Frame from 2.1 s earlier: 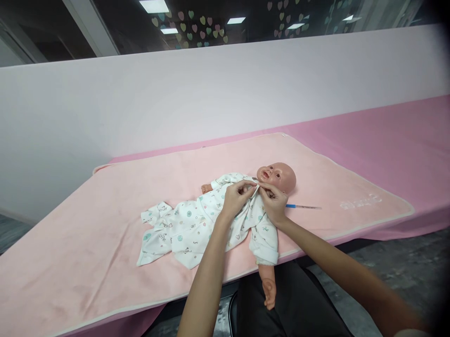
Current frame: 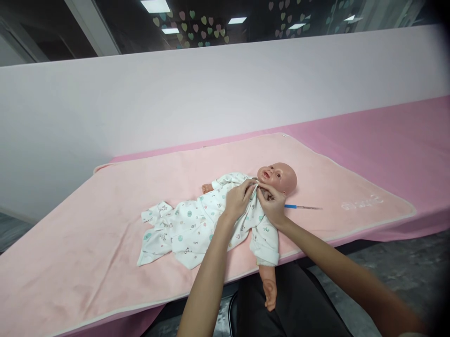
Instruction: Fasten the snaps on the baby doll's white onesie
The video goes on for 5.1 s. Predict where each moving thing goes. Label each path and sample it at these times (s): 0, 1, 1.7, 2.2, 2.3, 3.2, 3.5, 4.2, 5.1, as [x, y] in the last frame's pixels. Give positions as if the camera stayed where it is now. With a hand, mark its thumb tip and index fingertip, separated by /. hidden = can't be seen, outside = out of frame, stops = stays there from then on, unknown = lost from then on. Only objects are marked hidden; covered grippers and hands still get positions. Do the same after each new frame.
left hand: [255, 186]/[260, 181] [255, 186]/[252, 186] [255, 199]/[254, 191] [253, 200]/[249, 189] [253, 200]/[248, 189] [250, 198]/[248, 191] [250, 198]/[247, 191] [250, 197]/[249, 190] [236, 216]/[240, 201]
right hand: [259, 191]/[257, 184] [259, 190]/[257, 187] [270, 184]/[270, 184] [258, 199]/[251, 191] [255, 200]/[249, 191] [251, 203]/[249, 193] [250, 201]/[251, 191] [254, 198]/[251, 193] [251, 204]/[245, 199]

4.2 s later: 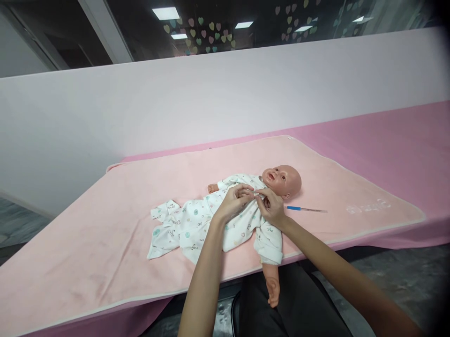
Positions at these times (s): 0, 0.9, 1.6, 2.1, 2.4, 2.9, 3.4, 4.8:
white patterned baby onesie: [207, 219] [216, 221] [226, 222] [226, 225] [224, 223] [227, 220] [226, 218] [225, 223]
glass thermometer with blue end: [307, 210] [307, 210] [307, 210] [307, 210] [307, 210] [307, 209] [307, 197] hidden
left hand: [255, 197]/[254, 190] [241, 214]/[244, 201] [245, 210]/[241, 199] [245, 215]/[239, 202] [235, 216]/[235, 204] [258, 199]/[257, 193] [258, 202]/[257, 194] [243, 187]/[236, 175]
right hand: [258, 198]/[256, 193] [256, 204]/[250, 199] [246, 212]/[242, 210] [248, 214]/[244, 213] [253, 209]/[248, 208] [321, 212]/[315, 210] [328, 206]/[319, 201] [237, 177]/[239, 174]

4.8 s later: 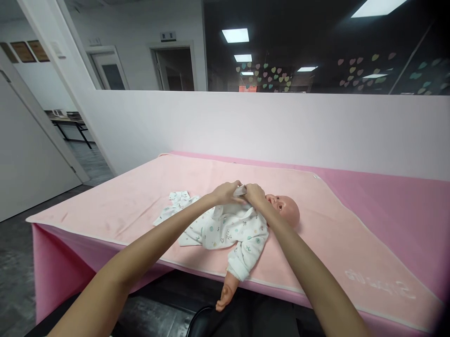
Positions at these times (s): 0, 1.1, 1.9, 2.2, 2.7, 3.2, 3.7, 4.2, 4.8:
left hand: [242, 200]/[241, 189] [245, 191]/[238, 193] [244, 191]/[234, 194] [244, 191]/[235, 196] [243, 192]/[235, 196] [244, 192]/[235, 195] [244, 192]/[235, 195] [243, 192]/[235, 196] [243, 191]/[238, 192]
right hand: [242, 191]/[246, 190] [291, 195]/[286, 197] [290, 196]/[283, 197] [289, 196]/[280, 199] [289, 196]/[283, 201] [290, 195]/[275, 200] stops

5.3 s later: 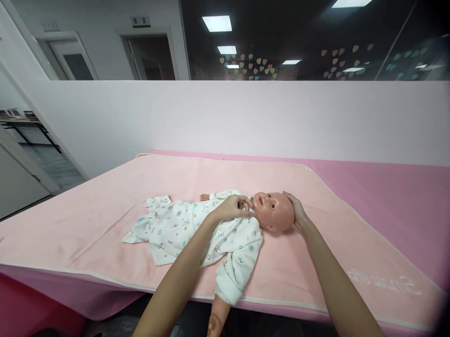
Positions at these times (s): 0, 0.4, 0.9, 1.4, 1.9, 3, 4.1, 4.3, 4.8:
glass thermometer with blue end: hidden hidden hidden [245, 177] [258, 145] [251, 153] [289, 242] stops
left hand: [252, 213]/[251, 207] [251, 214]/[250, 207] [234, 188]/[236, 186] [233, 187]/[236, 185] [249, 203]/[253, 203] [247, 195]/[248, 200] [241, 195]/[243, 193] [244, 202]/[247, 201] [244, 206]/[245, 203]
right hand: [283, 193]/[277, 196] [261, 195]/[258, 197] [243, 200]/[239, 200] [260, 168]/[259, 178] [288, 145]/[277, 153] [282, 151]/[271, 156] [241, 215]/[236, 211] [247, 214]/[241, 209] [244, 211]/[243, 208]

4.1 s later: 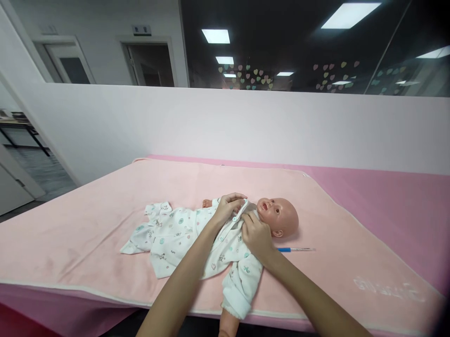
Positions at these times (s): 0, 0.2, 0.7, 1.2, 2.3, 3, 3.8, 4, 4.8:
left hand: [245, 201]/[247, 199] [249, 207]/[252, 207] [249, 212]/[250, 209] [248, 214]/[252, 210] [245, 214]/[249, 205] [243, 215]/[251, 205] [246, 215]/[253, 206] [244, 211]/[251, 203] [237, 219]/[241, 208]
right hand: [245, 221]/[240, 217] [253, 220]/[246, 215] [250, 216]/[248, 214] [250, 217]/[246, 213] [250, 220]/[246, 213] [252, 216]/[247, 211] [252, 216]/[248, 209] [248, 219]/[245, 209] [251, 220]/[242, 211]

